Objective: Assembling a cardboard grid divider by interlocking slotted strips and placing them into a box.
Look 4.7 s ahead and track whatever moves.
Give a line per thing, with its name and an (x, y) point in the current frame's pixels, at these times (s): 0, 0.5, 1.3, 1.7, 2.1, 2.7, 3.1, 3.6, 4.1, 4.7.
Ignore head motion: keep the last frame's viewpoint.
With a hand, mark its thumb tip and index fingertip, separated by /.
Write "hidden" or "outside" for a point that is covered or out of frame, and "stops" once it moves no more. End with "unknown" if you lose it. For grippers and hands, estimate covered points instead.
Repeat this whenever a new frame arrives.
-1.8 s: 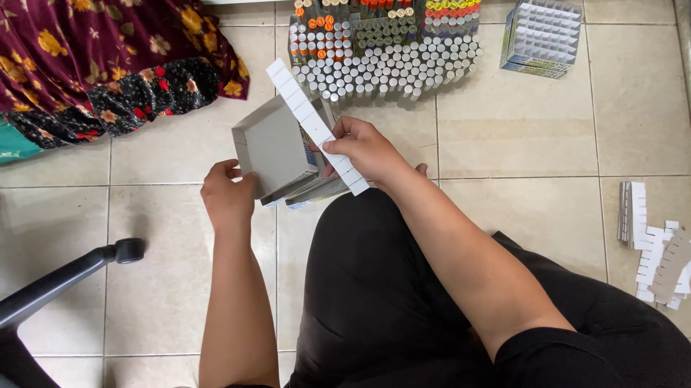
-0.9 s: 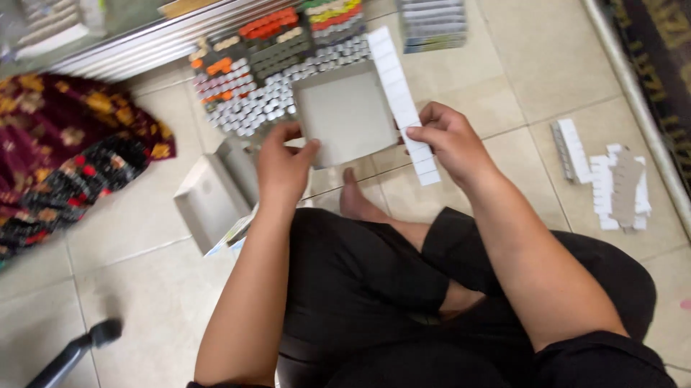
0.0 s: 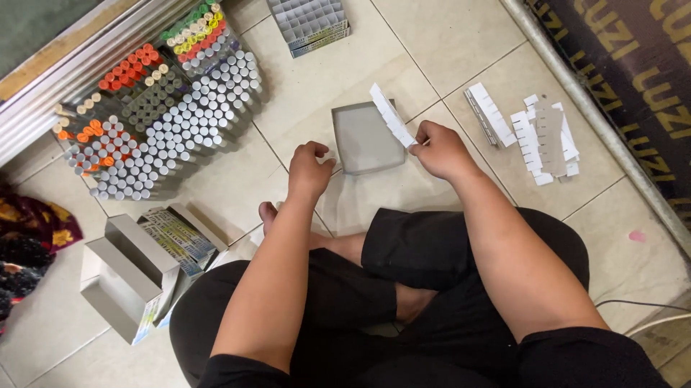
folding white cardboard grid divider: (393, 116) (374, 135) (360, 150) (360, 151) (359, 154) (367, 160) stops
shallow gray cardboard box: (367, 137) (366, 136) (369, 147) (369, 152) (369, 153) (371, 149) (365, 149) stops
left hand: (331, 162)/(324, 151) (347, 168)/(342, 157) (340, 186)/(339, 157) (339, 187)/(333, 140) (343, 189)/(334, 142) (356, 164)/(364, 151) (351, 160)/(356, 156) (353, 164)/(352, 136) (355, 167)/(362, 146) (357, 165)/(360, 146)
right hand: (414, 152)/(419, 146) (399, 160)/(401, 156) (377, 175)/(383, 169) (377, 175)/(382, 166) (377, 175)/(382, 167) (377, 176)/(380, 160) (385, 184)/(396, 167) (398, 185)/(404, 185) (396, 187)/(402, 186) (399, 182)/(406, 176)

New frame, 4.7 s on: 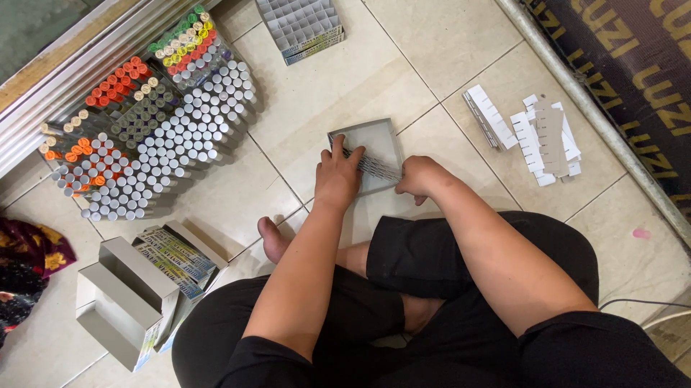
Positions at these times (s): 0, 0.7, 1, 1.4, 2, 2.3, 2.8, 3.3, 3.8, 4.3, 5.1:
left hand: (357, 173)/(360, 153) (354, 185)/(365, 147) (352, 191)/(363, 143) (350, 193)/(361, 142) (360, 195)/(359, 145) (369, 182)/(360, 144) (368, 183)/(359, 142) (366, 184)/(359, 143) (363, 186)/(359, 143) (364, 186)/(360, 142) (338, 155)/(329, 142)
right hand: (400, 189)/(407, 182) (395, 187)/(404, 178) (392, 185)/(402, 174) (389, 182)/(399, 163) (384, 185)/(398, 159) (385, 186)/(401, 161) (390, 178)/(406, 165) (402, 179)/(401, 157) (396, 178)/(398, 157) (407, 169)/(398, 149) (398, 156)/(393, 147)

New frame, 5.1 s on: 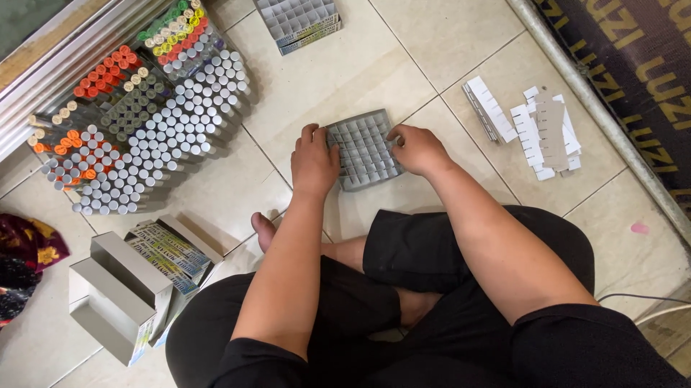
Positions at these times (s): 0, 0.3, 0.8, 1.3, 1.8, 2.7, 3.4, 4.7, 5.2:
left hand: (335, 147)/(325, 134) (334, 148)/(326, 135) (330, 149)/(328, 141) (332, 151)/(329, 145) (333, 152)/(330, 144) (336, 178)/(333, 177) (341, 183)/(335, 182) (335, 192)/(336, 186) (336, 190)/(334, 182)
right hand: (396, 148)/(390, 139) (393, 154)/(391, 147) (390, 157)/(391, 154) (390, 159)/(391, 154) (392, 159)/(391, 148) (400, 168)/(397, 163) (396, 181)/(396, 176) stops

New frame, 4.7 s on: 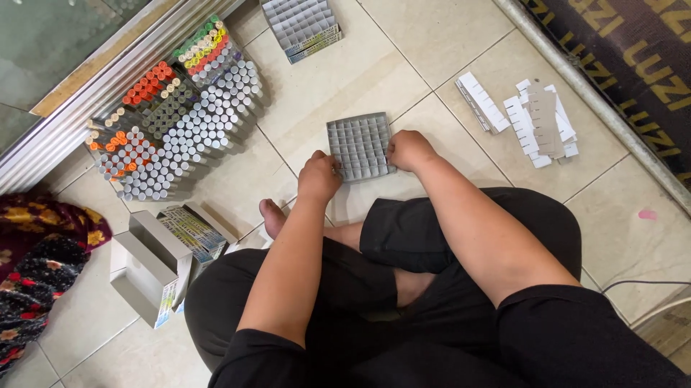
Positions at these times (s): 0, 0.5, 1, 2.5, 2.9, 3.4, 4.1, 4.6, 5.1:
stack of empty printed cardboard boxes: (167, 262) (167, 262) (167, 262) (167, 262) (167, 262) (177, 257) (185, 253) (164, 257) (165, 162)
left hand: (335, 177)/(337, 171) (337, 175)/(335, 167) (338, 173)/(331, 156) (307, 203)/(303, 198) (190, 246)/(191, 242) (80, 305)/(111, 304) (56, 300)/(137, 267) (76, 292)/(124, 263) (56, 163)/(123, 150)
right hand: (390, 162)/(391, 157) (394, 162)/(391, 159) (392, 161)/(393, 156) (385, 153)/(388, 146) (271, 203)/(274, 198) (133, 242)/(188, 214) (153, 233)/(199, 211) (137, 229)/(181, 211) (187, 116)/(201, 125)

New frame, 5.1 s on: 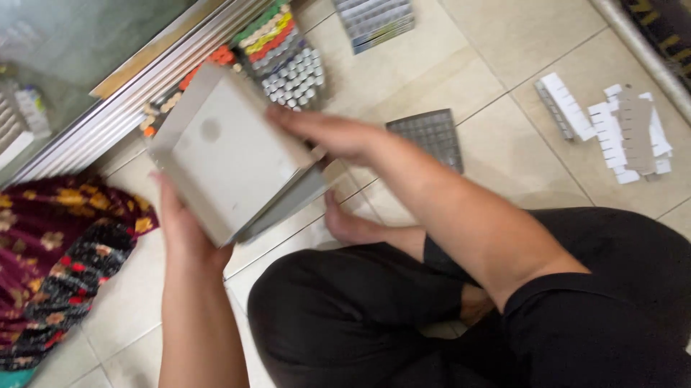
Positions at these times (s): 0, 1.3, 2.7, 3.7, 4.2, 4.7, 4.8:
stack of empty printed cardboard boxes: (235, 154) (492, 16) stops
stacked boxes with grid dividers: (376, 22) outside (226, 187) (212, 269) (220, 268) stops
left hand: (149, 153)/(205, 140) (365, 6)/(351, 5) (206, 233)/(194, 217) (197, 292)/(193, 291) (287, 205)/(275, 194) (431, 184)/(410, 176) (417, 181)/(398, 175)
right hand: (277, 106)/(276, 116) outside (286, 198)/(280, 170) (224, 250)/(247, 246) (476, 129)/(481, 121) (513, 96)/(512, 99) (482, 112)/(480, 113)

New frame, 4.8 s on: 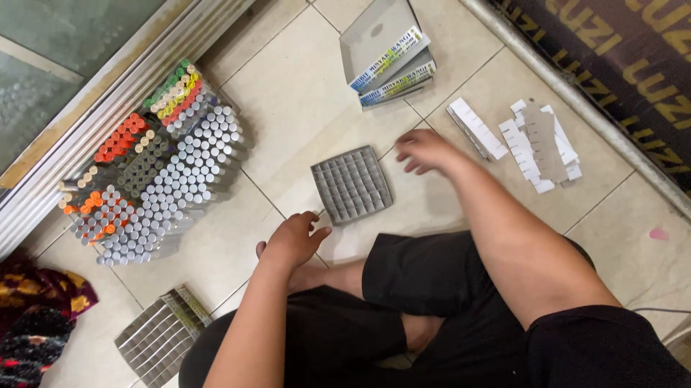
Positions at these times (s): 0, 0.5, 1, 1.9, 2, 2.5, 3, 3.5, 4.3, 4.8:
folding white cardboard grid divider: (352, 185) (352, 185) (352, 185) (352, 185) (352, 185) (352, 185) (352, 185) (352, 185) (342, 184) (332, 176)
shallow gray cardboard box: (352, 186) (352, 186) (352, 186) (352, 186) (352, 186) (352, 186) (352, 186) (352, 186) (344, 187) (333, 177)
stack of empty printed cardboard boxes: (387, 54) (390, 53) (411, 35) (409, 40) stops
left hand: (329, 233)/(316, 224) (327, 224)/(320, 219) (328, 228)/(320, 223) (288, 233)/(281, 227) (255, 236)/(249, 231) (180, 309)/(182, 304) (191, 326)/(183, 319) (294, 229)/(284, 213) (335, 236)/(316, 218) (313, 211)/(307, 209)
right hand: (397, 145)/(400, 142) (348, 129)/(358, 109) (363, 112)/(378, 89) (388, 207)/(393, 182) (398, 211)/(401, 191) (438, 169)/(436, 164) (521, 135)/(528, 126) (533, 148)/(537, 141) (384, 216)/(383, 180) (367, 182)/(371, 178)

